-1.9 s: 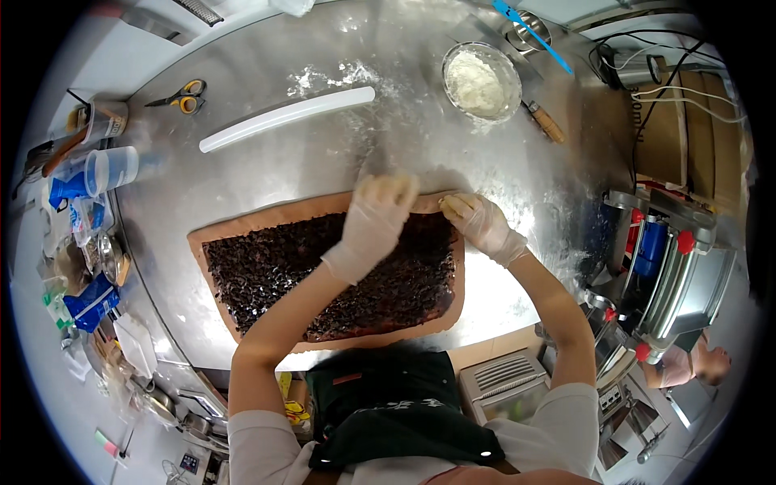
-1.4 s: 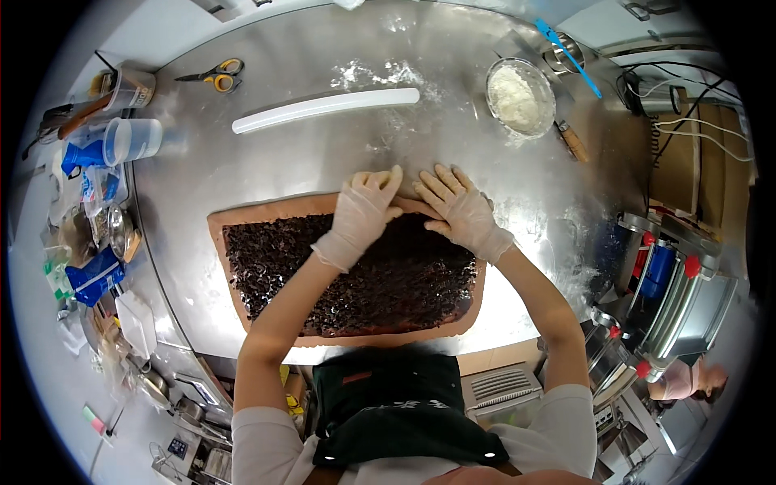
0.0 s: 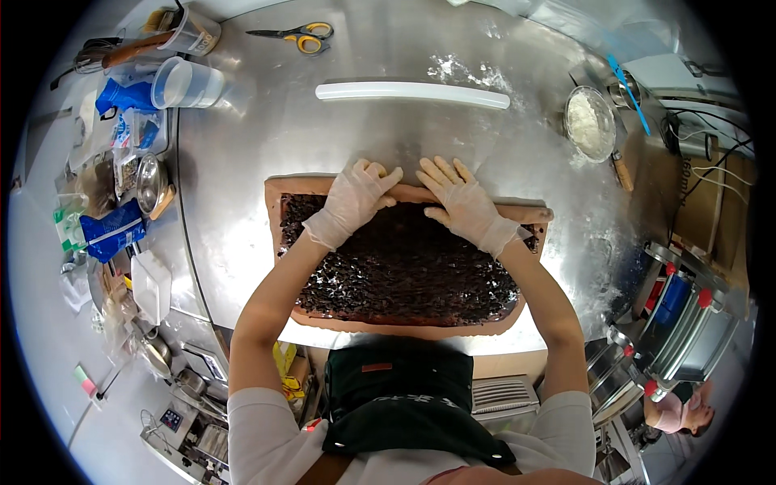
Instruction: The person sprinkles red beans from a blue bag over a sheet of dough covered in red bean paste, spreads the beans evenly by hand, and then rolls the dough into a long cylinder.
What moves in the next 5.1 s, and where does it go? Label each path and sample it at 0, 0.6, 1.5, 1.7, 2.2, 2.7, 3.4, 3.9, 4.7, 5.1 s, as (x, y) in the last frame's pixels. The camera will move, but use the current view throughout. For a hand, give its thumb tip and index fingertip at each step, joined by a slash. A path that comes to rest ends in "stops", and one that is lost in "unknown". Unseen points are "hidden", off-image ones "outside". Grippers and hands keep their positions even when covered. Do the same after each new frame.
brown dough sheet with red bean filling: (406, 257) (399, 256) (392, 256) (393, 258) (389, 261) (386, 262) (391, 263) (400, 263) stops
left hand: (387, 203)/(400, 172) (372, 207)/(382, 177) (346, 197)/(343, 177) (348, 208)/(347, 183) (303, 203)/(314, 178) (301, 206)/(311, 179) (335, 220)/(318, 175) (377, 213)/(365, 162) (373, 154)/(346, 120) (337, 157)/(305, 133)
right hand: (425, 212)/(421, 172) (400, 206)/(388, 173) (362, 200)/(355, 176) (365, 202)/(352, 180) (351, 205)/(342, 177) (338, 202)/(324, 184) (335, 247)/(323, 205) (412, 241)/(425, 194) (496, 160)/(525, 141) (506, 169)/(529, 154)

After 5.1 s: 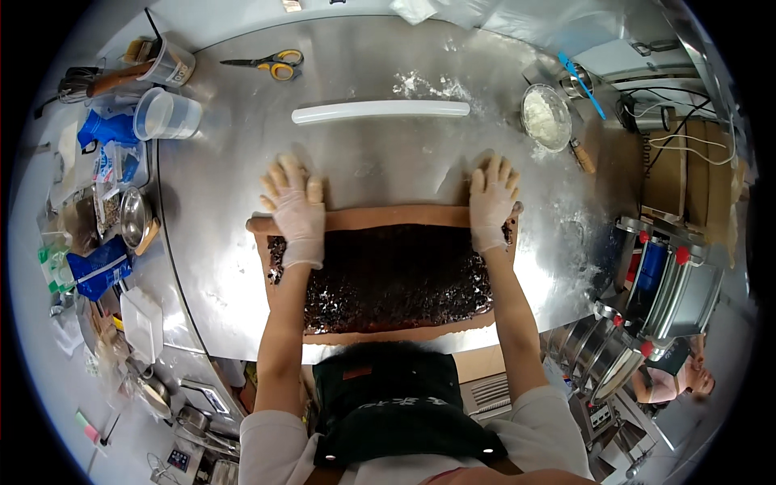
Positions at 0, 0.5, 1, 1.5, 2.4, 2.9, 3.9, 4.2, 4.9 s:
brown dough sheet with red bean filling: (387, 272) (395, 272) (392, 271) (392, 271) (393, 271) (398, 267) (406, 268) stops
left hand: (317, 176)/(284, 155) (271, 184)/(247, 165) (414, 244)/(403, 193) (406, 267)/(393, 205) (301, 237)/(268, 193) (437, 216)/(436, 192) (488, 220)/(493, 202) (485, 227)/(493, 202) (480, 243)/(499, 224)
right hand: (477, 171)/(496, 154) (508, 171)/(523, 155) (405, 243)/(406, 196) (415, 249)/(423, 200) (486, 231)/(511, 193) (516, 213)/(509, 197) (510, 217)/(508, 196) (506, 224)/(501, 202) (508, 245)/(499, 230)

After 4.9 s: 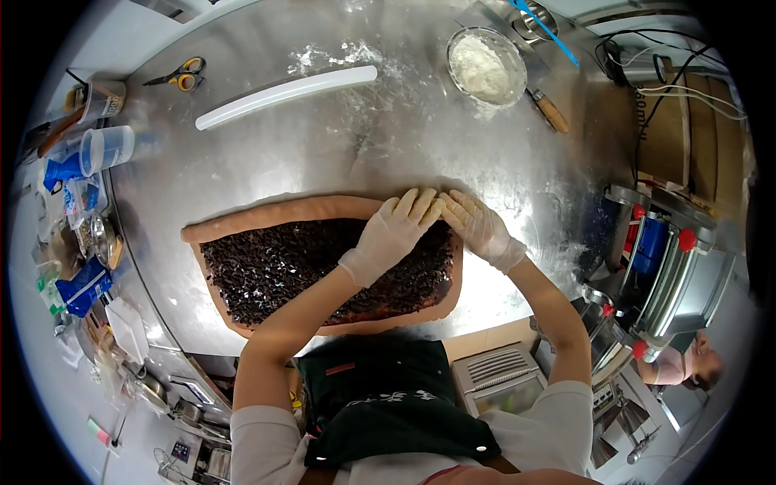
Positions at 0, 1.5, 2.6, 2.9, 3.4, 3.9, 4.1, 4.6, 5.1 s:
brown dough sheet with red bean filling: (332, 264) (324, 267) (312, 271) (301, 275) (311, 274) (320, 270) (318, 272) (325, 271) (329, 271)
left hand: (417, 225)/(437, 202) (301, 232)/(303, 198) (239, 242)/(238, 206) (230, 242)/(229, 212) (259, 275)/(247, 236) (270, 285)/(253, 238) (267, 259)/(245, 219) (310, 204)/(287, 171) (375, 204)/(358, 168)
right hand: (459, 224)/(442, 208) (332, 238)/(310, 195) (271, 235)/(246, 208) (270, 237)/(242, 224) (278, 268)/(246, 250) (321, 255)/(311, 205) (318, 254)/(313, 206) (358, 194)/(375, 160) (405, 181)/(422, 151)

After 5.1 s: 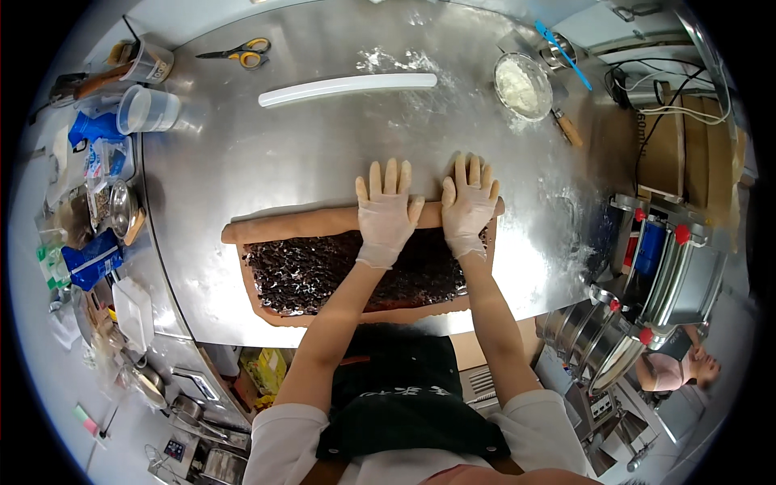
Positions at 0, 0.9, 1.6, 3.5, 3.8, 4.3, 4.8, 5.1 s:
left hand: (418, 199)/(406, 164) (369, 186)/(350, 153) (271, 186)/(241, 164) (451, 223)/(454, 192) (454, 232)/(469, 200) (457, 259)/(472, 224) (405, 241)/(420, 202) (378, 231)/(361, 175)
right hand: (445, 181)/(460, 156) (422, 185)/(439, 154) (472, 174)/(486, 150) (481, 217)/(470, 192) (478, 228)/(470, 205) (483, 248)/(473, 233) (457, 257)/(452, 214) (409, 255)/(395, 205)

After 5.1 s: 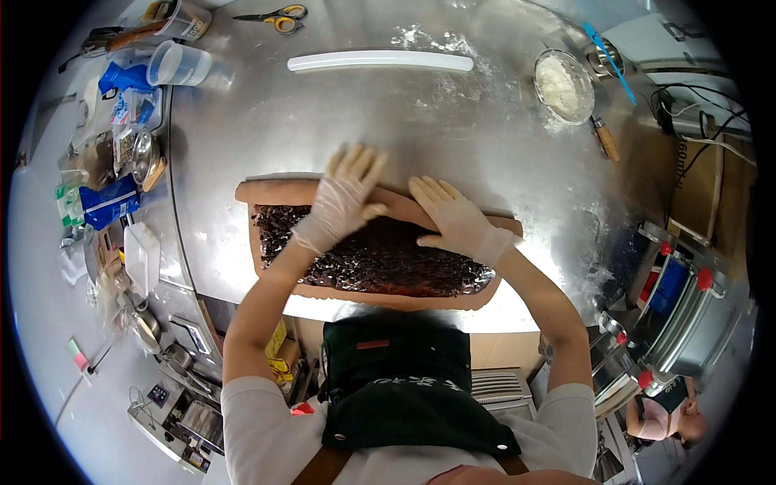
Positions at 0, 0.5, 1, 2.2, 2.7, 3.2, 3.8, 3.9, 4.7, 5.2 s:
brown dough sheet with red bean filling: (373, 244) (367, 243) (365, 250) (359, 254) (363, 249) (373, 250) (375, 249) (373, 248) (375, 251) (367, 250)
left hand: (393, 210)/(383, 150) (322, 199)/(317, 153) (297, 228)/(305, 184) (303, 212)/(300, 182) (318, 222)/(303, 188) (388, 243)/(392, 198) (470, 208)/(464, 175) (474, 208)/(468, 180) (374, 190)/(356, 159) (333, 187)/(312, 163)
right hand: (421, 241)/(415, 187) (372, 227)/(356, 182) (342, 232)/(325, 192) (324, 226)/(305, 208) (331, 244)/(333, 195) (420, 241)/(422, 208) (486, 199)/(501, 175) (480, 200)/(492, 179) (396, 199)/(415, 168) (343, 196)/(353, 168)

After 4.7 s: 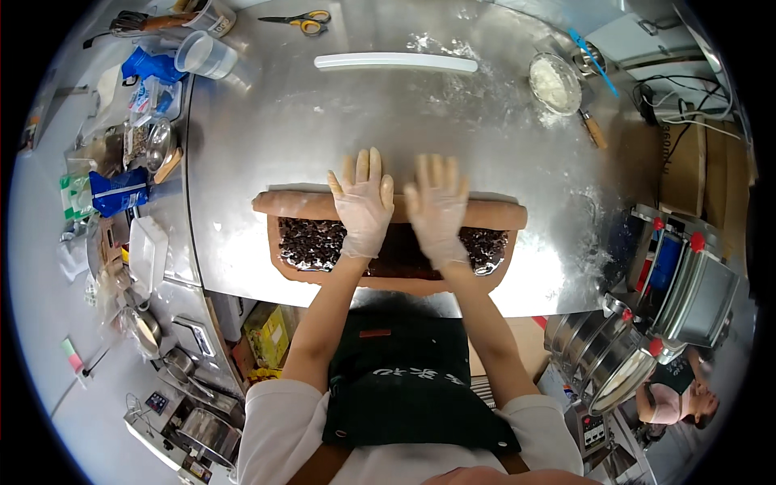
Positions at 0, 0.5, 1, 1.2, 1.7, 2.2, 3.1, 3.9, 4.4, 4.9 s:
brown dough sheet with red bean filling: (390, 236) (382, 236) (367, 232) (369, 235) (385, 233) (393, 236) (394, 234) (390, 243) (386, 240) (383, 239)
left hand: (389, 179)/(372, 150) (349, 177)/(329, 155) (313, 172)/(295, 153) (299, 170)/(288, 152) (276, 177)/(270, 158) (451, 186)/(440, 157) (477, 231)/(484, 190) (465, 252)/(485, 226) (413, 233)/(426, 189) (346, 218)/(348, 171)
right hand: (409, 188)/(426, 158) (358, 186)/(368, 160) (327, 184)/(336, 158) (325, 184)/(336, 156) (293, 198)/(299, 170) (454, 188)/(467, 165) (494, 231)/(488, 203) (492, 253)/(489, 227) (473, 258)/(482, 218) (390, 245)/(384, 198)

